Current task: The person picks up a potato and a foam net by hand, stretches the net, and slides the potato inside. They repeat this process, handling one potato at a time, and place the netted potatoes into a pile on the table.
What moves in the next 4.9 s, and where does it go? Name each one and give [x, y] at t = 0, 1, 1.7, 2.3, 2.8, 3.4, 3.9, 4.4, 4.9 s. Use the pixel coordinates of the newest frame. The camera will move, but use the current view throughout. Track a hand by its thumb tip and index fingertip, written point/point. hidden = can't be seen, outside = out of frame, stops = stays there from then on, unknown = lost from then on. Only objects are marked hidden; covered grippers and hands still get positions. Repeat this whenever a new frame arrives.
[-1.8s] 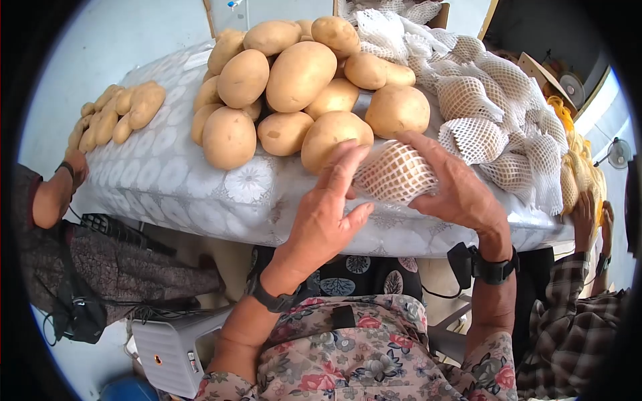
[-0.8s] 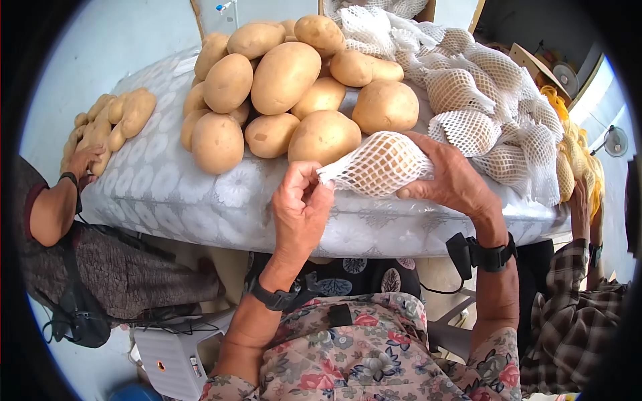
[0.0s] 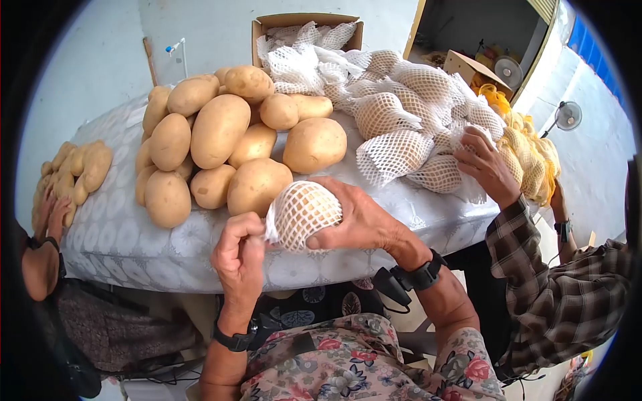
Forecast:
potato in white foam net: [305, 215] [488, 105] [498, 80] [475, 91] stops
white foam net sleeve: [294, 68] [294, 68] [294, 68] [294, 68] [294, 68] [306, 56] [287, 97] [264, 235] [262, 255]
left hand: [260, 232]/[257, 228] [274, 237]/[272, 230] [271, 243]/[276, 239] [277, 243]/[280, 240] [281, 241]/[274, 234] [278, 247]/[272, 236] [261, 264]/[263, 223] [241, 258]/[248, 237] [220, 256]/[232, 243]
right hand: [314, 245]/[305, 186] [499, 110]/[493, 108] [493, 88]/[514, 82] [485, 90]/[501, 85] [365, 46]/[364, 33] [322, 43]/[328, 41] [312, 104]/[317, 90] [286, 234]/[297, 182] [304, 249]/[295, 214]

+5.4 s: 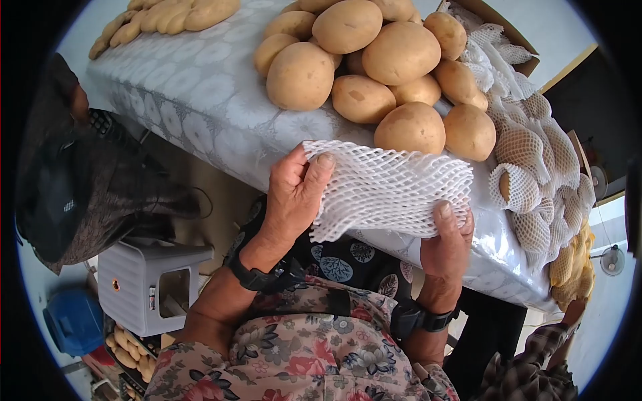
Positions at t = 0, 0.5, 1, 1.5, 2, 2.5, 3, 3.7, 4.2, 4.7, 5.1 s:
white foam net sleeve: [387, 190] [409, 234] [391, 191] [395, 220] [452, 202] [381, 210] [392, 224] [307, 148] [362, 144] [412, 151] [410, 161]
large oval potato: [409, 131] [409, 131] [409, 131] [409, 131] [409, 131] [409, 131] [409, 131] [418, 145] [412, 151] [413, 282] [425, 237]
left hand: [334, 157]/[336, 154] [381, 223]/[377, 190] [357, 182]/[359, 171] [373, 211]/[370, 188] [345, 185]/[346, 172] [370, 203]/[378, 174] [373, 234]/[375, 214] [283, 154]/[284, 122] [354, 167]/[350, 124] [420, 197]/[415, 183] [412, 213]/[414, 198]
right hand: [442, 203]/[443, 178] [460, 223]/[428, 175] [427, 220]/[418, 188] [430, 218]/[432, 201] [478, 216]/[492, 211] [399, 291]/[423, 238] [407, 242]/[412, 234] [430, 169]/[455, 119] [422, 186]/[439, 128] [420, 335]/[466, 210] [430, 282]/[445, 206]

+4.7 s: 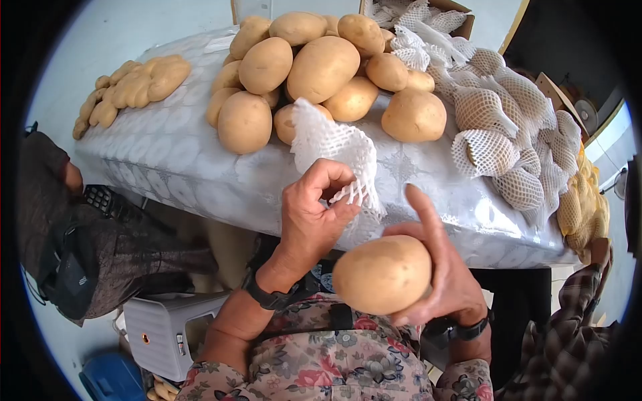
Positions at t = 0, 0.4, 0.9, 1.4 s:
white foam net sleeve: [337, 155] [333, 165] [341, 108] [373, 114]
large oval potato: [382, 275] [384, 232] [385, 141] [386, 143]
left hand: [359, 194]/[349, 183] [348, 211]/[344, 197] [345, 174]/[348, 159] [365, 181]/[361, 166]
right hand: [391, 325]/[410, 191] [387, 271]/[393, 194] [365, 163]/[410, 120] [427, 161]/[424, 146]

